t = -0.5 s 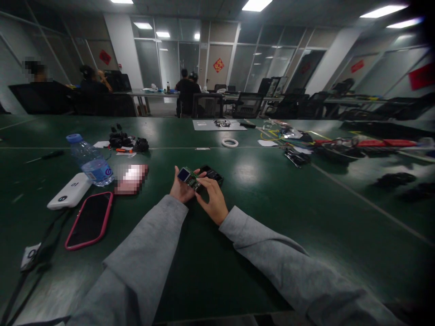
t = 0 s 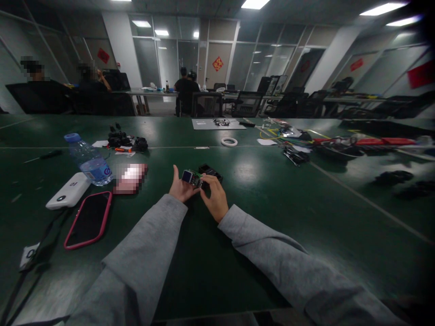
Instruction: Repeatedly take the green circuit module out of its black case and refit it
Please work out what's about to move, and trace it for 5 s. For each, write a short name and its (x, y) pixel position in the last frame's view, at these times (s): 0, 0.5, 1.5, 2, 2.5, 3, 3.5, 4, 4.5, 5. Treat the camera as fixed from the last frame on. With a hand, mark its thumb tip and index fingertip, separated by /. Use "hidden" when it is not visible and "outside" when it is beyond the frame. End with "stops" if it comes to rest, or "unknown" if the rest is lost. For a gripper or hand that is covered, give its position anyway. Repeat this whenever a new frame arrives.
left hand: (176, 166)/(196, 172) (179, 166)/(198, 170) (181, 166)/(198, 169) (182, 165)/(199, 169) (187, 168)/(199, 169) (193, 171)/(199, 169) (184, 167)/(197, 172) stops
right hand: (203, 189)/(200, 180) (201, 190)/(196, 185) (200, 189)/(198, 179) (198, 189)/(202, 176) (203, 183)/(206, 176) (203, 181)/(206, 178) (202, 184)/(201, 181) (212, 180)/(217, 168) (211, 179)/(214, 172) (215, 175)/(215, 176)

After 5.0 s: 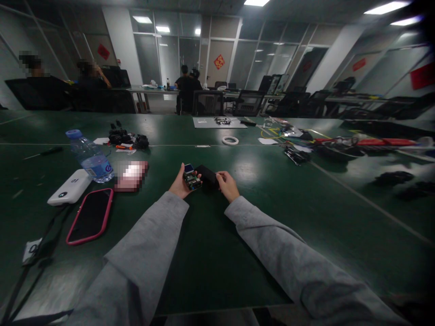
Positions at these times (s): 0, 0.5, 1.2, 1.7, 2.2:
black plastic case: (208, 177) (209, 176) (210, 178) (255, 181) (337, 188)
right hand: (217, 174)/(216, 174) (210, 178)/(214, 171) (212, 182)/(215, 170) unknown

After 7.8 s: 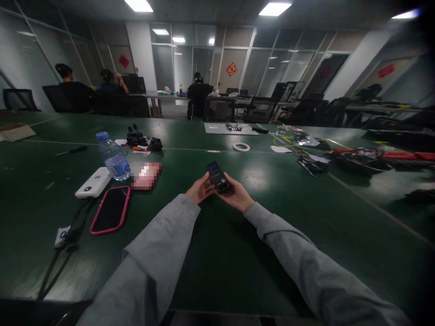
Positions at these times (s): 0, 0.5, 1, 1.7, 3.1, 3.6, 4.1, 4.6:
green circuit module with small screen: (217, 177) (216, 181) (208, 178) (212, 181) (211, 177) stops
black plastic case: (219, 180) (217, 184) (208, 181) (212, 184) (211, 179) stops
left hand: (208, 172)/(212, 176) (216, 180)/(213, 178) (209, 180)/(207, 174) (211, 184)/(210, 177) (210, 181)/(208, 175) stops
right hand: (224, 174)/(220, 176) (222, 179)/(218, 181) (215, 183)/(213, 180) (215, 186)/(214, 182) stops

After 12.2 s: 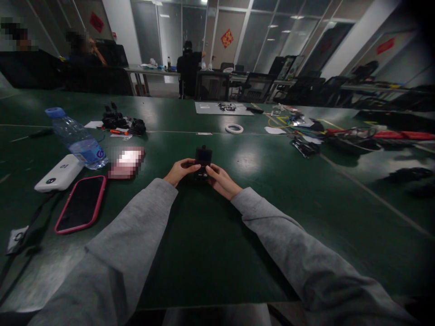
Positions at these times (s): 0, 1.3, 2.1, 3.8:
black plastic case: (203, 166) (201, 169) (204, 170) (194, 168)
left hand: (199, 167)/(198, 163) (201, 172)/(196, 157) (195, 169)/(189, 152) unknown
right hand: (207, 168)/(203, 166) (206, 174)/(209, 163) (212, 165)/(213, 161) (219, 163)/(222, 156)

